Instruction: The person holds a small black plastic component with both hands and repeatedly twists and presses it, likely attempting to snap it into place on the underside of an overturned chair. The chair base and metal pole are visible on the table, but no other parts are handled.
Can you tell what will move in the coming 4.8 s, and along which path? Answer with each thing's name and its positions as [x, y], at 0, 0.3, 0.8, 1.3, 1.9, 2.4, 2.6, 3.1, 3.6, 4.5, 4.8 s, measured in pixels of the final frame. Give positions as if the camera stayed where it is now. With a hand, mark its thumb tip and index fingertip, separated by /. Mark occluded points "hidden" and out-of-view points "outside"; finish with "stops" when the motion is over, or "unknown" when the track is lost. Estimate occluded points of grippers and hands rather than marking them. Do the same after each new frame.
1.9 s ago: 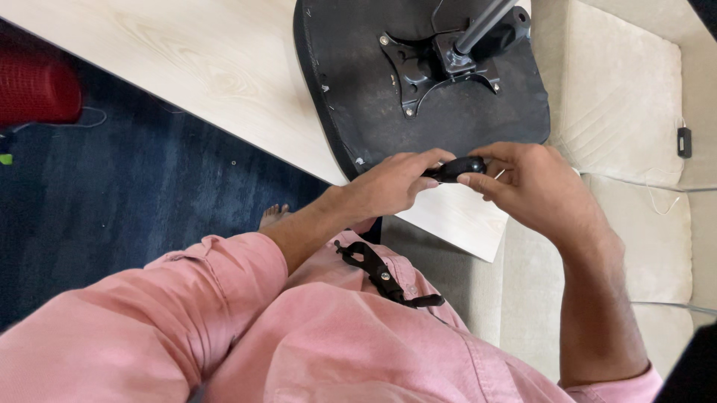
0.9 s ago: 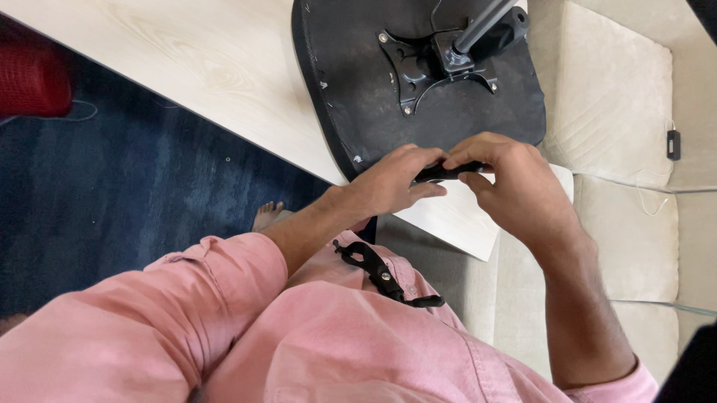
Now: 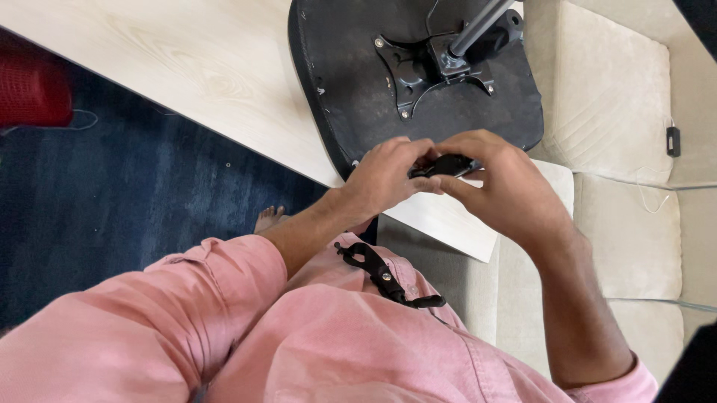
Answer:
left hand: [446, 194]/[435, 159] [445, 193]/[442, 161] [442, 201]/[430, 172] [442, 197]/[428, 161] [445, 190]/[449, 163] [445, 196]/[453, 158] [447, 188]/[444, 164] [453, 195]/[455, 163] [450, 198]/[455, 156] [447, 192]/[438, 170] [444, 189]/[440, 170]
right hand: [427, 180]/[431, 147] [440, 178]/[423, 153] [446, 167]/[459, 147] [461, 173]/[439, 155] [450, 169]/[447, 138] [468, 177]/[466, 156] [463, 166]/[479, 145] [460, 169]/[455, 143] [463, 168]/[475, 155] [457, 176]/[477, 167] [461, 164]/[483, 171]

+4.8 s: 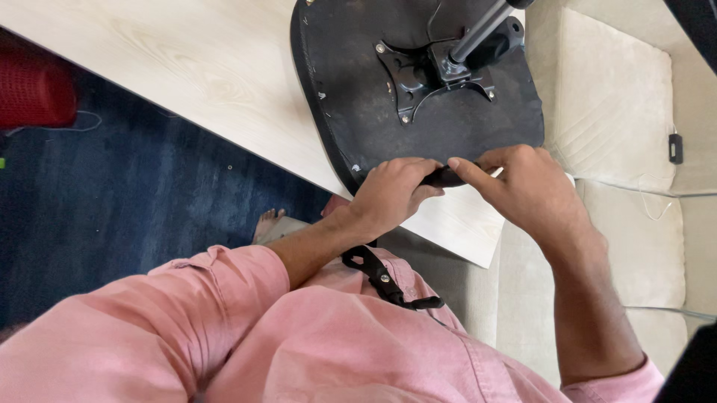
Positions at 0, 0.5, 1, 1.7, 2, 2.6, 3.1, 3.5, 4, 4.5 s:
black-handled screwdriver: [444, 177] [440, 181] [445, 179] [439, 179] [435, 182] [435, 173] [434, 176] [428, 175] [443, 177] [443, 175]
left hand: [443, 194]/[439, 175] [449, 201]/[438, 172] [439, 194]/[445, 175] [429, 199]/[429, 180] [397, 196]/[392, 190] [397, 203]/[388, 195] [399, 197]/[391, 190] [418, 203]/[415, 171] [438, 194]/[441, 169] [440, 191]/[443, 166]
right hand: [460, 170]/[482, 177] [444, 175]/[459, 180] [449, 188]/[443, 166] [445, 178]/[450, 163] [447, 151]/[465, 206] [432, 181]/[442, 157] [436, 186]/[432, 161] [457, 184]/[428, 179] [439, 183]/[433, 157] [450, 180]/[443, 156]

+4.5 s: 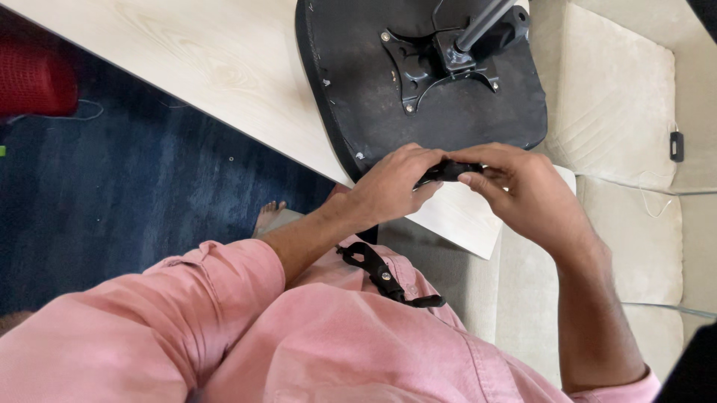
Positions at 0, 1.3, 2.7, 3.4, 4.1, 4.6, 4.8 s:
black-handled screwdriver: [448, 170] [451, 187] [420, 164] [426, 167] [420, 161] [419, 156] [425, 154]
left hand: [444, 187]/[447, 162] [442, 199]/[444, 179] [427, 179]/[433, 154] [417, 187]/[420, 156] [420, 189]/[402, 163] [426, 186]/[417, 153] [422, 185]/[411, 158]
right hand: [457, 175]/[449, 151] [458, 165]/[471, 166] [437, 176]/[417, 159] [428, 166]/[424, 148] [416, 160]/[422, 140] [425, 158]/[425, 130] [426, 159]/[433, 132]

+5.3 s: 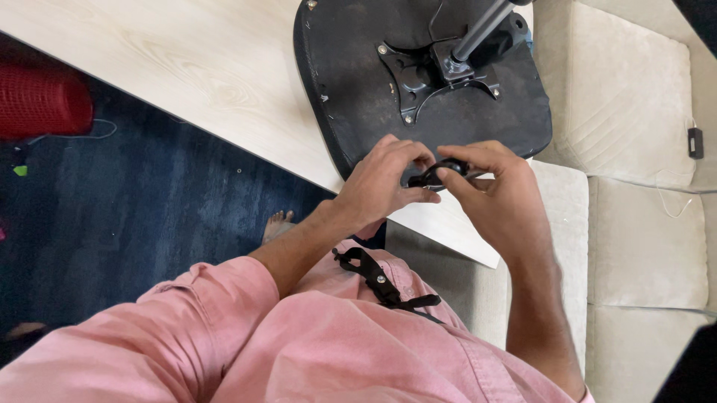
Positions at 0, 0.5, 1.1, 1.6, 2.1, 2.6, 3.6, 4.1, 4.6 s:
black-handled screwdriver: [437, 172] [451, 171] [439, 165] [440, 163] [445, 160] [444, 164] [441, 161] [437, 158] [436, 157]
left hand: [434, 203]/[427, 169] [441, 192]/[444, 164] [437, 197]/[432, 163] [436, 194]/[433, 165] [431, 190]/[421, 160] [438, 194]/[435, 160] [436, 193]/[433, 159] [434, 185]/[427, 156] [435, 184]/[428, 157]
right hand: [442, 173]/[440, 149] [444, 178]/[437, 142] [444, 174]/[438, 145] [438, 167]/[436, 134] [435, 159]/[452, 135] [448, 166]/[443, 146] [446, 166]/[444, 143] [439, 165]/[438, 141] [437, 164]/[437, 140]

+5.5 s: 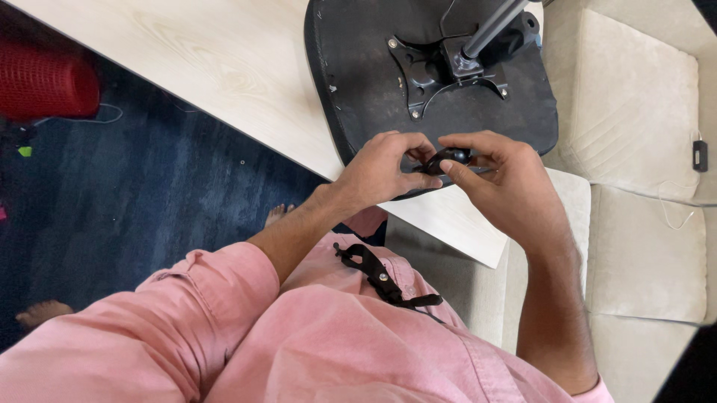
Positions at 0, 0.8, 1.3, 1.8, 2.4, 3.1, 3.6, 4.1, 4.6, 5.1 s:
right hand: [446, 167]/[445, 142] [447, 167]/[445, 143] [446, 157]/[461, 149] [456, 161]/[465, 139] [450, 162]/[448, 134] [448, 163]/[452, 141] [447, 163]/[442, 135] [441, 159]/[440, 136] [452, 161]/[462, 145] [443, 167]/[449, 135]

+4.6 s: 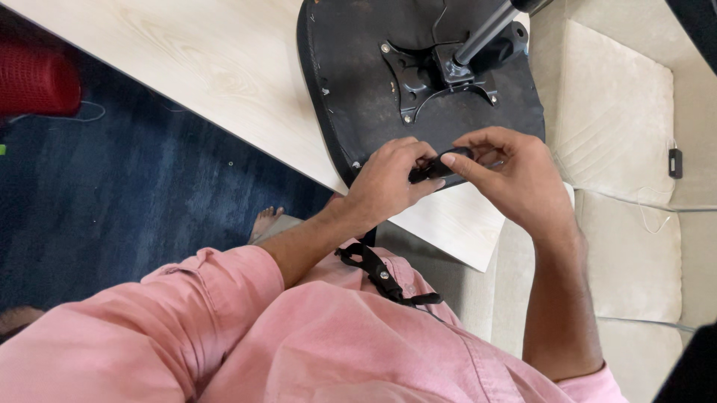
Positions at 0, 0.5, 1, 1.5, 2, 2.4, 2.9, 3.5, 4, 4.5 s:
black-handled screwdriver: [438, 166] [441, 165] [439, 168] [441, 174] [450, 167] [452, 171] stops
left hand: [436, 184]/[429, 165] [431, 184]/[435, 164] [426, 186]/[441, 163] [437, 190]/[433, 171] [443, 185]/[445, 162] [447, 189]/[449, 167] [445, 195]/[454, 167] [446, 197]/[446, 169] [447, 193]/[449, 163] [456, 199]/[461, 162]
right hand: [452, 163]/[461, 149] [446, 169]/[451, 138] [443, 166]/[443, 146] [455, 162]/[465, 162] [456, 171]/[461, 143] [459, 172]/[459, 148] [461, 176]/[460, 159] [457, 161]/[464, 153] [462, 175]/[455, 153] [462, 176]/[462, 157]

